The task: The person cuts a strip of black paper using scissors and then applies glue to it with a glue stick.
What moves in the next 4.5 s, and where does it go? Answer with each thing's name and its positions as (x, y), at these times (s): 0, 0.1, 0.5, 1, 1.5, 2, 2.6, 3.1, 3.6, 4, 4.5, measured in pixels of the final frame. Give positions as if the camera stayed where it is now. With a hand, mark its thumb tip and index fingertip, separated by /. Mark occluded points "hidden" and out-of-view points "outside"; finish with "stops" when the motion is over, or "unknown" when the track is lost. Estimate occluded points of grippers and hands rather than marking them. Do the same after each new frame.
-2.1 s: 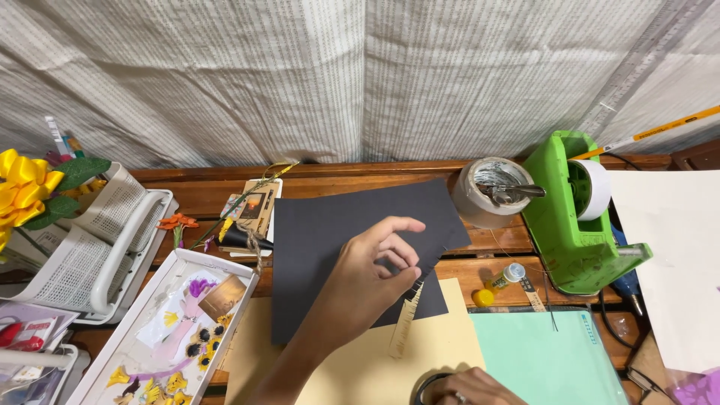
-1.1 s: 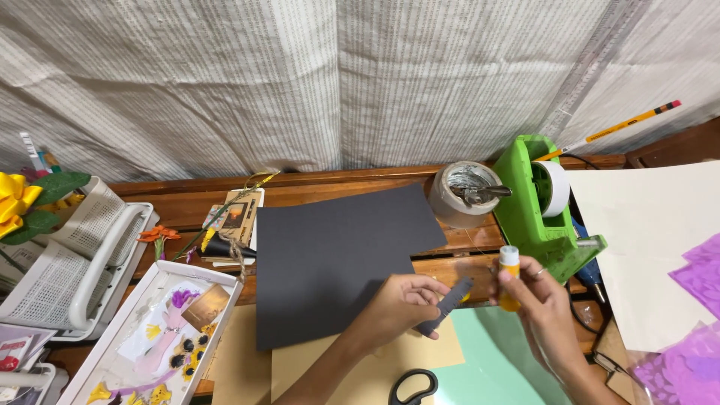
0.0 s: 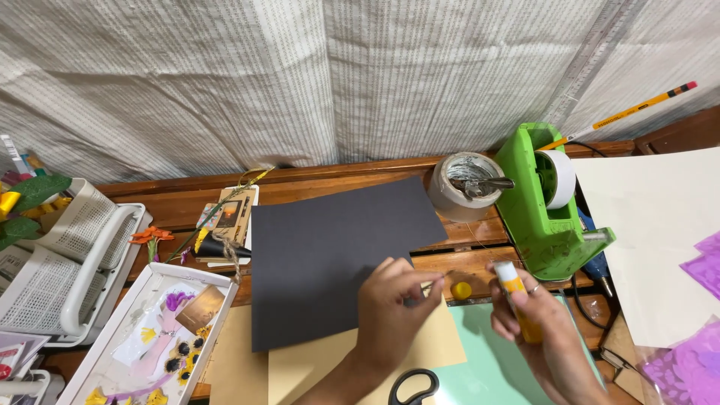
fringed black paper strip: (425, 290) (450, 286) (455, 307) (443, 303) (438, 308) (436, 325) (435, 320) (433, 318) (434, 310) (434, 313) (442, 331)
yellow glue stick: (518, 301) (510, 308) (521, 313) (509, 314) (498, 302) (492, 297) (503, 302) (524, 300) (508, 316) (507, 317) (519, 287)
left hand: (444, 280)/(443, 278) (454, 296)/(450, 295) (471, 320)/(465, 318) (462, 303)/(465, 297) (458, 293)/(461, 291) (458, 292)/(464, 292) (454, 288)/(461, 296) (452, 287)/(457, 297) (460, 298)/(470, 296) (460, 306)/(469, 311) (464, 302)/(468, 305)
right hand: (513, 292)/(487, 268) (486, 316)/(480, 296) (484, 317)/(495, 297) (511, 307)/(482, 291) (502, 314)/(489, 283) (495, 313)/(486, 281) (518, 302)/(489, 278) (516, 317)/(530, 287) (491, 330)/(511, 303) (490, 328)/(509, 306) (528, 288)/(510, 266)

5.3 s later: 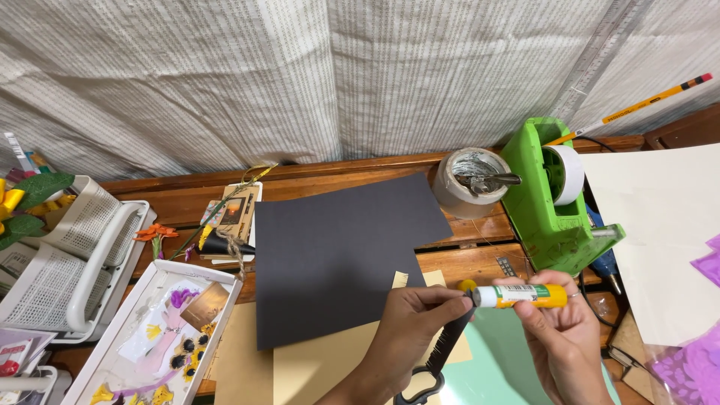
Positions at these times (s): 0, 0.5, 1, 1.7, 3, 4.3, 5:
fringed black paper strip: (450, 333) (456, 340) (446, 331) (451, 340) (446, 334) (445, 312) (443, 317)
yellow glue stick: (520, 296) (535, 305) (550, 306) (531, 323) (520, 317) (539, 334) (527, 324)
right hand: (522, 305)/(534, 284) (524, 315)/(555, 295) (547, 318)/(572, 293) (510, 339)/(555, 325) (517, 336)/(531, 327) (529, 346)/(553, 329) (517, 338)/(535, 323)

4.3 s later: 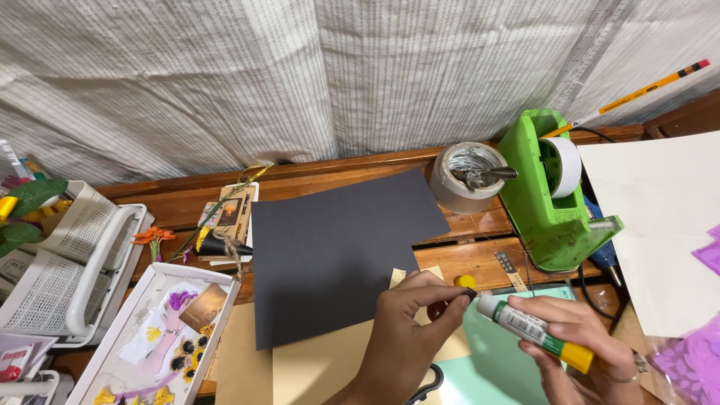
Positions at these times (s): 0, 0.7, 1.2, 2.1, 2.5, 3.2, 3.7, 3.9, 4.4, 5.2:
fringed black paper strip: (441, 309) (439, 315) (440, 322) (409, 234) (414, 247) (428, 278) (411, 273) (412, 270) (409, 299) (421, 270)
yellow glue stick: (534, 331) (522, 321) (528, 257) (485, 257) stops
left hand: (469, 300)/(477, 295) (469, 304)/(479, 302) (462, 289)/(468, 296) (428, 197)/(434, 192) (439, 213)/(444, 207) (439, 265)/(443, 259) (426, 264)/(428, 264) (427, 264)/(427, 266) (421, 260)/(434, 251) (434, 268)/(434, 274)
right hand: (528, 342)/(551, 325) (515, 334)/(533, 319) (547, 262)/(542, 262) (483, 275)/(501, 237) (523, 269)/(529, 233) (461, 247)/(452, 261) (453, 266)/(445, 269) (452, 267)/(444, 263) (444, 262)/(442, 255) (446, 267)/(450, 270)

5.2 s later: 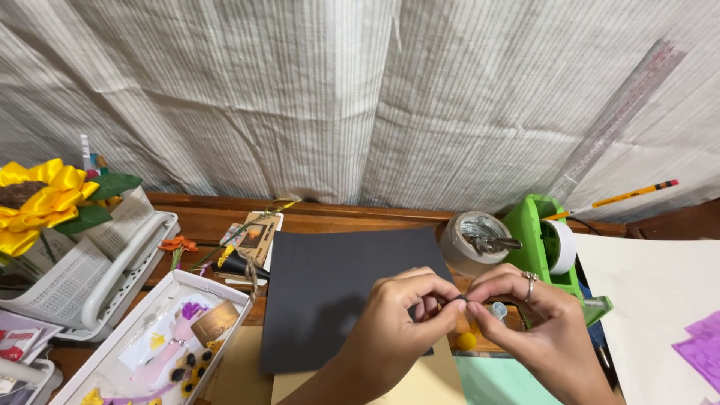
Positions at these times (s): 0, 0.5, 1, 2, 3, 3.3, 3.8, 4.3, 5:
fringed black paper strip: (448, 306) (453, 303) (448, 306) (446, 328) (453, 325) (464, 314) (459, 332) (456, 332) (463, 313)
left hand: (460, 305)/(459, 311) (460, 304)/(459, 306) (459, 305)/(455, 310) (460, 296)/(458, 304) (471, 310)/(469, 316) (482, 323)/(478, 311) (472, 310)/(472, 316) (468, 307)/(472, 308) (476, 308)/(475, 313)
right hand: (470, 307)/(473, 309) (473, 310)/(470, 303) (467, 305)/(468, 300) (488, 305)/(479, 291) (480, 310)/(483, 312) (481, 305)/(486, 309) (478, 303)/(488, 308) (476, 308)/(484, 300) (485, 314)/(488, 304)

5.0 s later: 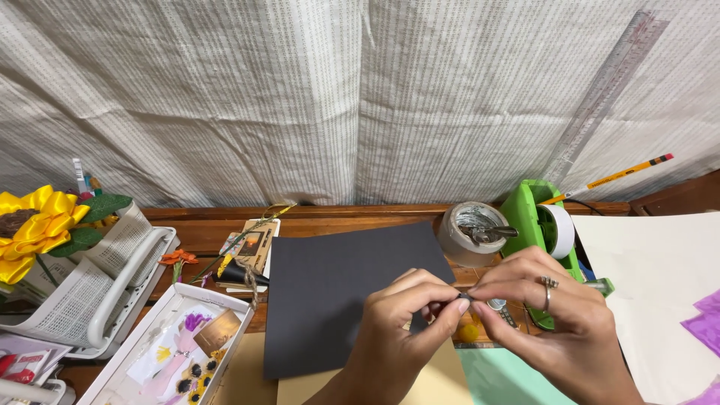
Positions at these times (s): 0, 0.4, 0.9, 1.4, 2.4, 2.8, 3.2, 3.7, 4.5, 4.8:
fringed black paper strip: (450, 308) (451, 309) (455, 305) (455, 303) (455, 309) (453, 309) (452, 320) (458, 329) (462, 307) (461, 306)

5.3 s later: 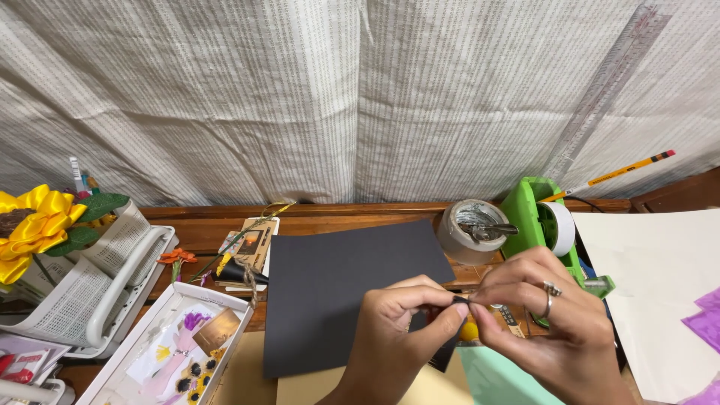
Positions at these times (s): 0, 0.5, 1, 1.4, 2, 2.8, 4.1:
fringed black paper strip: (453, 324) (457, 330) (456, 327) (456, 324) (457, 325) (464, 308) (458, 306)
left hand: (463, 309)/(464, 318) (460, 305)/(467, 304) (465, 305)/(471, 307) (463, 301)/(465, 311) (467, 306)/(473, 309) (470, 313)/(470, 314) (462, 304)/(467, 303)
right hand: (468, 308)/(477, 303) (472, 319)/(472, 292) (476, 311)/(474, 296) (471, 315)/(474, 295) (485, 313)/(475, 302) (476, 305)/(481, 305) (475, 306)/(482, 300)

